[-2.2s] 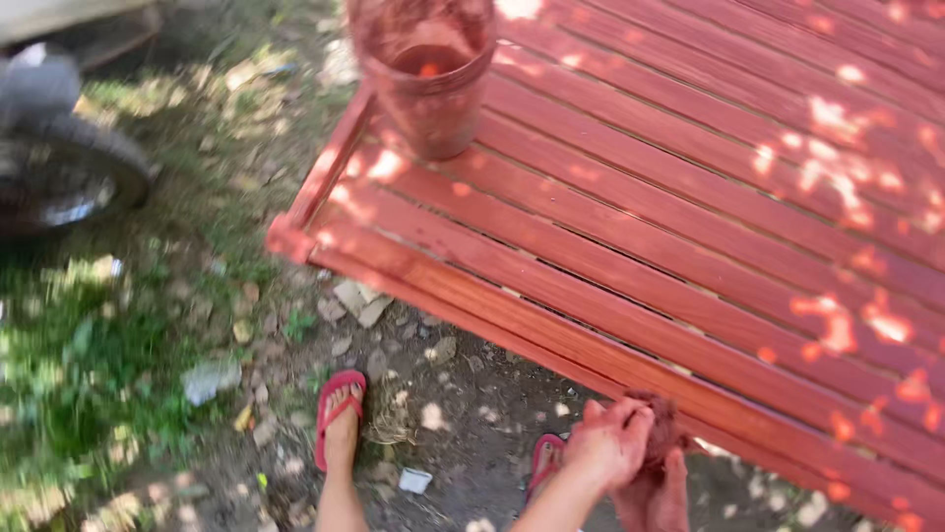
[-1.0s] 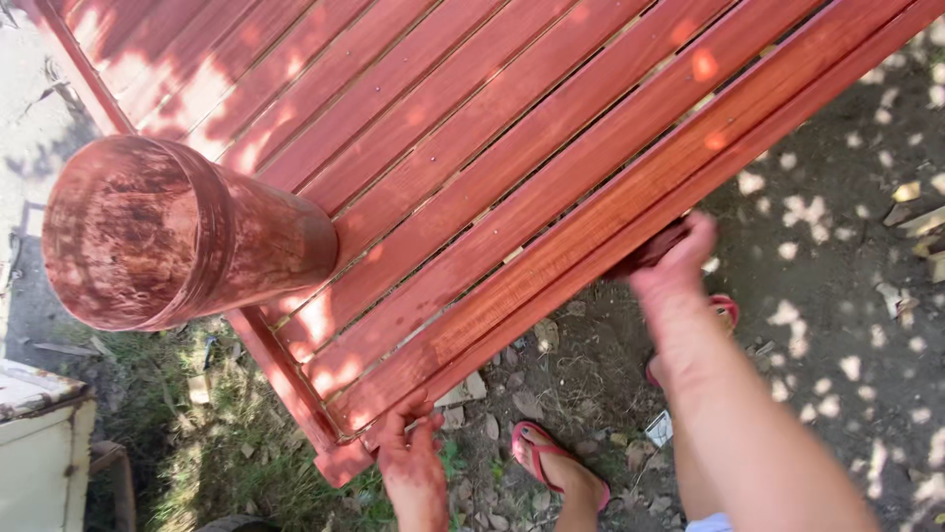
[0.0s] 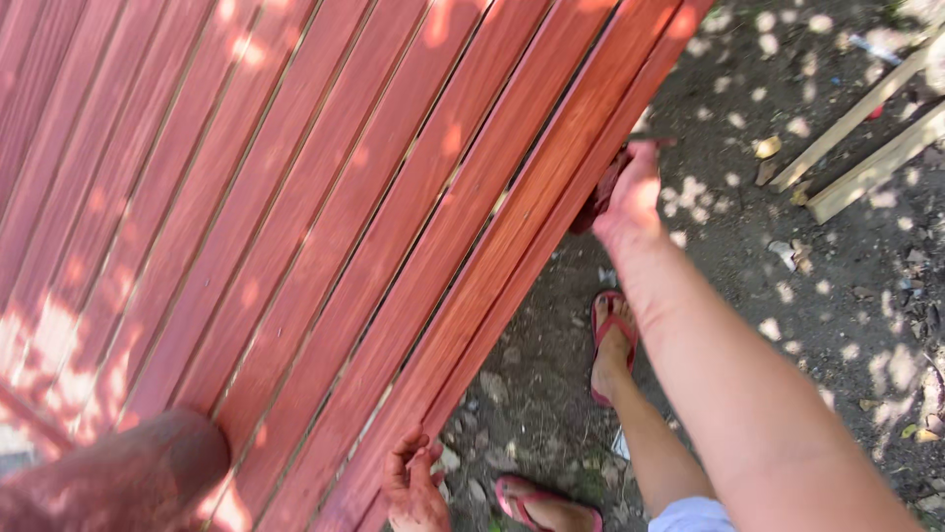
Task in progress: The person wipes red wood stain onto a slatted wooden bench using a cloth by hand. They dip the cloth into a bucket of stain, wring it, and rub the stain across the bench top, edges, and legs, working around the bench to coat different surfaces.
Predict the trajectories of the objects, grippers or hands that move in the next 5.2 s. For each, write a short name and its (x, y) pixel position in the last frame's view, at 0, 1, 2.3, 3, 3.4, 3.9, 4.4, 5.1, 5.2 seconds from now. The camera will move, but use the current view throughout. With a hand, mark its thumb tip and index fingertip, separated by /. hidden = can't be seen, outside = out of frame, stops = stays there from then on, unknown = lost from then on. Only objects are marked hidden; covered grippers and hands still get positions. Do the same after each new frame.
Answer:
red-stained cloth: (598, 192) (689, 60) (667, 88) outside (665, 140) outside outside outside (712, 30)
left hand: (423, 451)/(414, 432) (460, 293)/(457, 274) outside outside outside outside outside outside outside
right hand: (631, 143)/(593, 143) (724, 10)/(698, 28) (701, 53)/(664, 54) outside (684, 118)/(659, 114) outside (652, 136)/(615, 135) outside outside

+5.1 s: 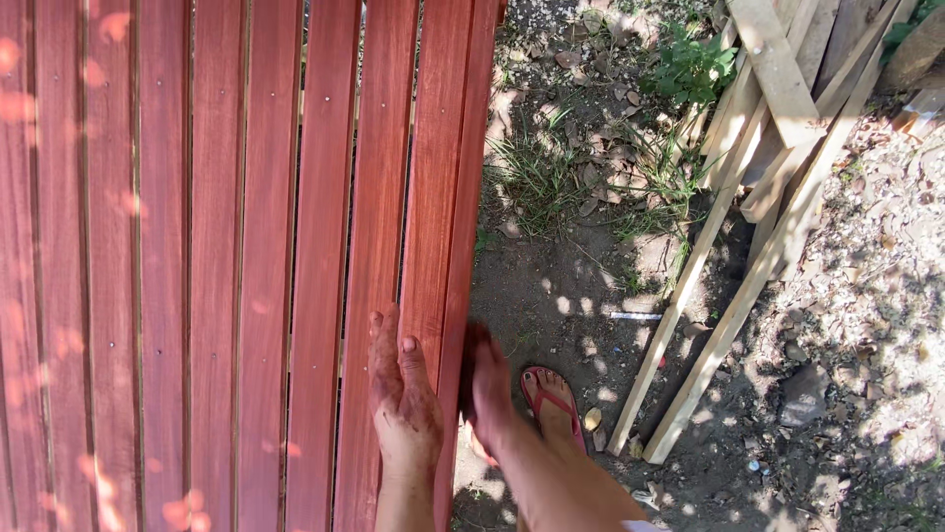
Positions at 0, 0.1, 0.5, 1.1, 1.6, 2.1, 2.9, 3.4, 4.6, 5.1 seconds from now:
red-stained cloth: (470, 369) (463, 447) (496, 166) (482, 362) (508, 11) (476, 330) outside (479, 50) outside (338, 411)
left hand: (408, 341)/(392, 310) (414, 335)/(400, 305) (381, 318)/(372, 288) (408, 222)/(391, 204) (416, 128)/(400, 121) (431, 125)/(415, 124) (374, 157)/(357, 155) (307, 286)/(288, 274) outside outside
right hand: (481, 336)/(460, 324) (479, 392)/(457, 386) (495, 142)/(492, 149) (491, 325)/(475, 331) outside/(501, 3) (521, 244)/(486, 257) outside (488, 94)/(468, 32) outside (387, 400)/(330, 430)

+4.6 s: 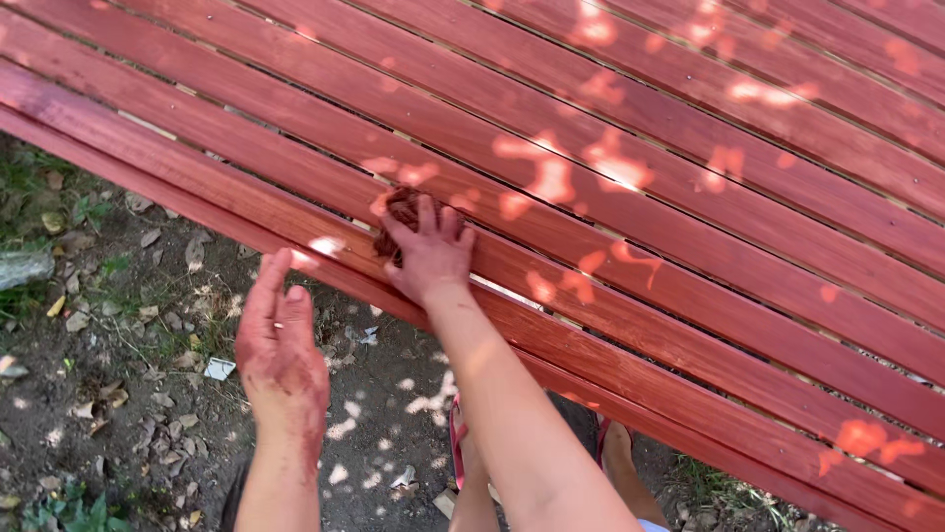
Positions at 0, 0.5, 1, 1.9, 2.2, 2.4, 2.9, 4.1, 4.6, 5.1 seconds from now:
red-stained cloth: (402, 222) (653, 355) (809, 429) (357, 203) (279, 158) (231, 135) (117, 82) (25, 71) (2, 81) (9, 81)
left hand: (299, 288)/(289, 255) (515, 304)/(499, 273) (582, 310)/(560, 282) (309, 278)/(267, 258) (225, 250)/(179, 230) (190, 233)/(146, 214) (85, 165)/(35, 147) outside outside (10, 89)/(8, 71)
right hand: (387, 272)/(383, 213) (645, 402)/(643, 347) (779, 463)/(793, 418) (374, 249)/(332, 226) (295, 200)/(254, 181) (252, 177)/(209, 159) (141, 125)/(105, 110) (26, 91)/(15, 52) (4, 118)/outside (21, 79)/(12, 36)

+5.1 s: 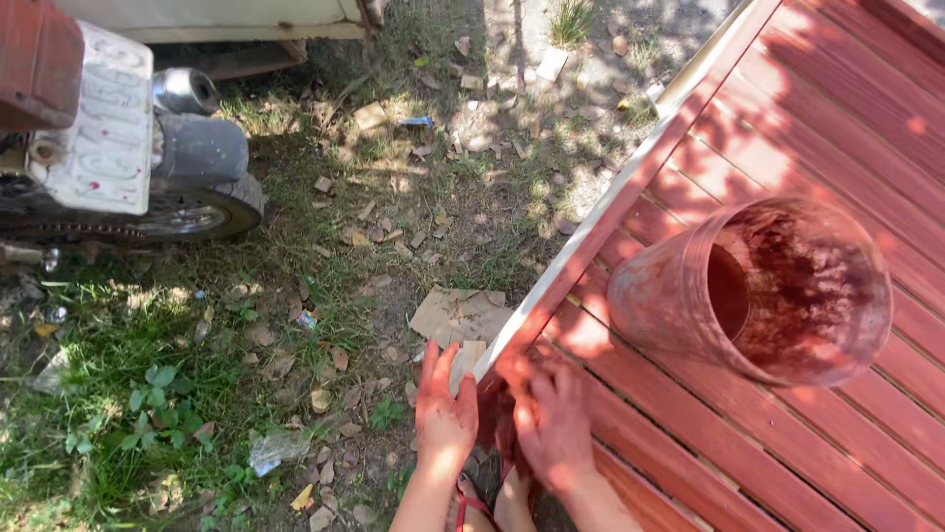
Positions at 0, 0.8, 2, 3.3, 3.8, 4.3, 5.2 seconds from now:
red-stained cloth: (514, 406) (551, 452) (386, 433) (370, 321) (379, 319) hidden hidden
plastic stain bucket: (753, 293) (777, 316) (324, 353) (364, 331) (375, 328) stops
left hand: (465, 376)/(451, 345) (671, 333)/(612, 293) (299, 374)/(307, 344) (326, 306)/(331, 304) (352, 275)/(360, 270) (367, 281)/(371, 280) (376, 286)/(375, 284)
right hand: (520, 402)/(524, 360) (530, 443)/(556, 402) (414, 428)/(397, 392) (356, 347)/(359, 311) (371, 330)/(388, 297) (390, 330)/(395, 307) (401, 338)/(401, 328)

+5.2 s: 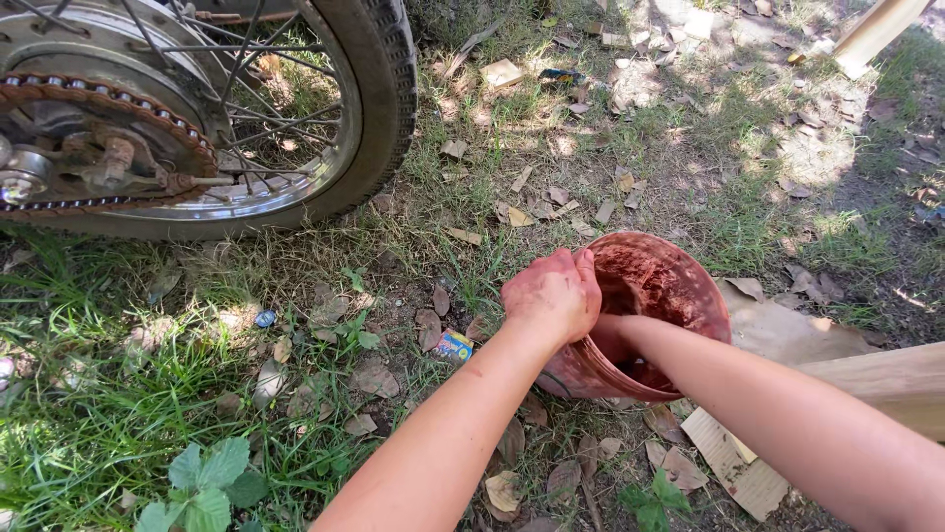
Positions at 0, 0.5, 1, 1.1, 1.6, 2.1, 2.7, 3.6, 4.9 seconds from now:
red-stained cloth: hidden (622, 287) (661, 262) (659, 260) (638, 232) (642, 254) (625, 256) (621, 271) (600, 265)
plastic stain bucket: (628, 321) (600, 313) (585, 328) stops
left hand: (584, 261)/(561, 270) (576, 238)/(567, 205) (635, 330)/(639, 222) (635, 320)/(608, 235) (613, 241)/(616, 167) (638, 261)/(628, 195) (624, 222)/(595, 216) (630, 199)/(577, 210) (605, 196)/(598, 202)
right hand: (589, 364)/(574, 354) (650, 287)/(632, 259) (681, 270)/(732, 224) (680, 263)/(713, 221) (689, 241)/(648, 225) (684, 237)/(627, 223) (643, 230)/(648, 233) (676, 240)/(674, 228) (628, 232)/(652, 221)

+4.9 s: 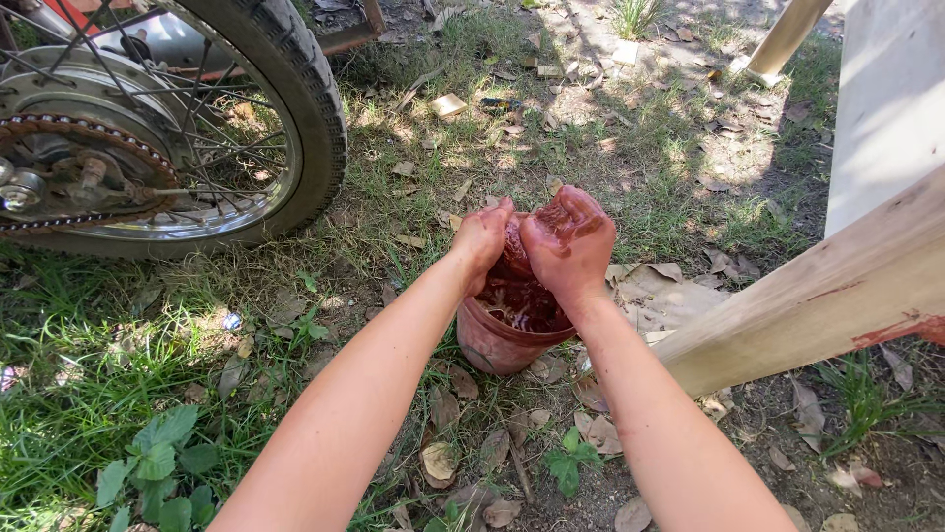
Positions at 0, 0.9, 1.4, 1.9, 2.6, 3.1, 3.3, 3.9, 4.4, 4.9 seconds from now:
red-stained cloth: (514, 251) (525, 251) (519, 254) (518, 203) (573, 236) (578, 246) (587, 229) (600, 210) (599, 199) (581, 236)
left hand: (510, 190)/(516, 200) (517, 210)/(534, 227) (486, 234)/(502, 239) (501, 154)/(534, 170) (564, 170)/(562, 156) (585, 210)/(542, 154) (537, 187)/(488, 152) (521, 159)/(514, 118) (539, 161)/(507, 146) (570, 139)/(569, 164)
right hand: (526, 217)/(547, 207) (524, 237)/(546, 230) (577, 211)/(557, 214) (560, 215)/(548, 215) (641, 196)/(635, 198) (624, 197)/(629, 185) (665, 171)/(665, 148) (664, 189)/(683, 119) (684, 188)/(715, 166) (662, 220)/(656, 212)

